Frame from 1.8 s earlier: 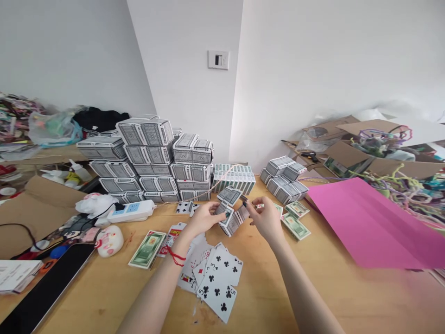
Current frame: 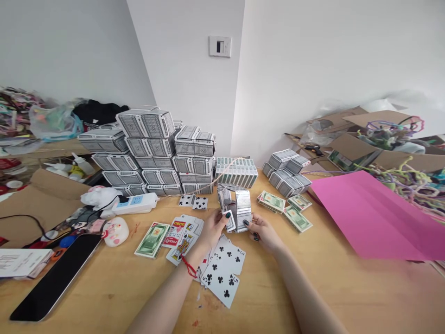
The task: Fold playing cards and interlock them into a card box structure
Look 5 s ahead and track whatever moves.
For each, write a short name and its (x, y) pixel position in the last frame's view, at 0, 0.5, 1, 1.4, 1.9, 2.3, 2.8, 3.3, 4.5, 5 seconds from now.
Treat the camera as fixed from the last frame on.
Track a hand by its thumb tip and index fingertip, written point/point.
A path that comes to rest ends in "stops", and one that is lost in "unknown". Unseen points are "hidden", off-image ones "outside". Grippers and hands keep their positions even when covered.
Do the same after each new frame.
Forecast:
interlocked playing-card box structure: (235, 207) (234, 207) (236, 206) (235, 206) (236, 204) (235, 203) (235, 201) (235, 202) (244, 206) (247, 206)
left hand: (229, 216)/(230, 212) (234, 219)/(231, 208) (231, 215)/(231, 209) (233, 217)/(231, 209) (235, 220)/(234, 210) (234, 218)/(234, 209) (234, 215)/(235, 207) (238, 218)/(236, 210) (242, 231)/(239, 211) (240, 220)/(240, 199)
right hand: (247, 224)/(249, 224) (246, 223)/(247, 223) (247, 223)/(247, 222) (248, 220)/(249, 222) (249, 217)/(248, 220) (249, 220)/(245, 207) (236, 225)/(253, 203) (238, 225)/(255, 203) (256, 215)/(252, 213) (254, 216)/(252, 214)

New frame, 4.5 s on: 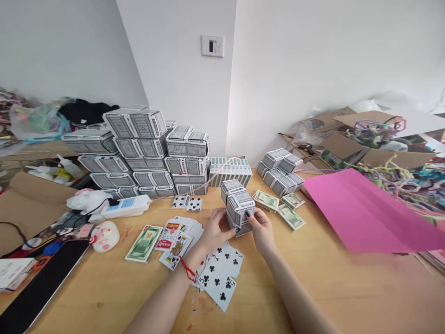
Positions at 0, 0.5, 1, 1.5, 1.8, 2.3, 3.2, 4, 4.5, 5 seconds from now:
interlocked playing-card box structure: (238, 206) (241, 205) (242, 210) (246, 209) stops
left hand: (237, 231)/(233, 211) (234, 220)/(234, 199) (244, 230)/(246, 210) (238, 225)/(242, 207) stops
right hand: (250, 214)/(247, 213) (248, 216)/(246, 213) (257, 211)/(250, 211) (261, 209)/(255, 210) (261, 209)/(256, 211) (260, 208)/(256, 208) stops

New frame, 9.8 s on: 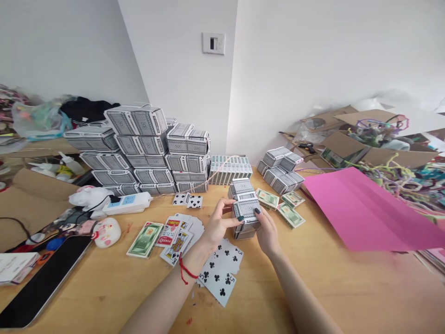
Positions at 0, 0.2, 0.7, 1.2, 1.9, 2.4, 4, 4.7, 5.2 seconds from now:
interlocked playing-card box structure: (245, 207) (246, 207) (245, 207) (245, 207) (245, 207) (245, 208) (244, 203) (240, 204) (235, 215)
left hand: (240, 220)/(237, 204) (239, 215)/(237, 201) (235, 215)/(235, 200) (234, 215)/(235, 201) (237, 219)/(232, 198) (236, 217)/(232, 198) (243, 227)/(236, 204) (224, 209)/(230, 206) (218, 209)/(224, 198)

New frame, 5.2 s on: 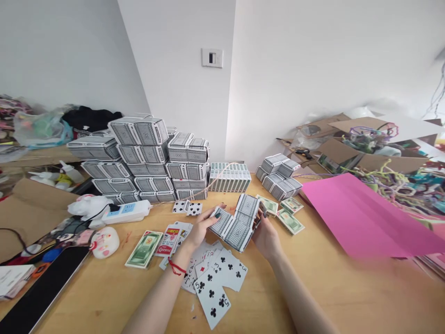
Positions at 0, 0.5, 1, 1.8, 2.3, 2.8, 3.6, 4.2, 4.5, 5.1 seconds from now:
interlocked playing-card box structure: (235, 223) (231, 233) (230, 234) (229, 235) (228, 236) (224, 231) (230, 224) stops
left hand: (218, 217)/(224, 206) (232, 223)/(235, 203) (240, 235)/(237, 212) (247, 240)/(242, 219) (242, 237)/(244, 222) (233, 227)/(233, 213) (243, 249)/(258, 225) (242, 245)/(260, 232) (245, 250)/(259, 227) (234, 222)/(236, 209)
right hand: (262, 214)/(254, 207) (250, 226)/(246, 209) (252, 228)/(248, 214) (254, 227)/(253, 216) (254, 224)/(250, 215) (245, 225)/(236, 220) (252, 220)/(249, 224) (251, 220)/(249, 212) (245, 223)/(248, 213) (245, 224)/(246, 210)

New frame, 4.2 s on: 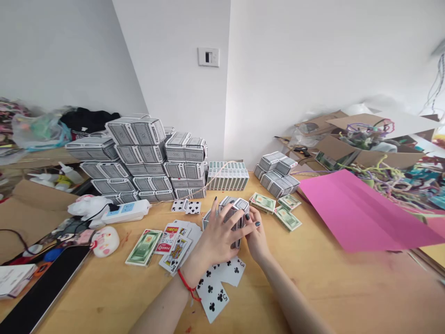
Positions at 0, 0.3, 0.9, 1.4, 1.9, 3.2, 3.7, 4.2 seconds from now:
left hand: (239, 241)/(256, 228) (242, 246)/(255, 223) (231, 218)/(232, 206) (233, 223)/(243, 214) (230, 227)/(242, 219) stops
right hand: (247, 217)/(246, 209) (242, 220)/(245, 210) (242, 221)/(243, 207) (247, 218)/(242, 215) (246, 218)/(242, 217) stops

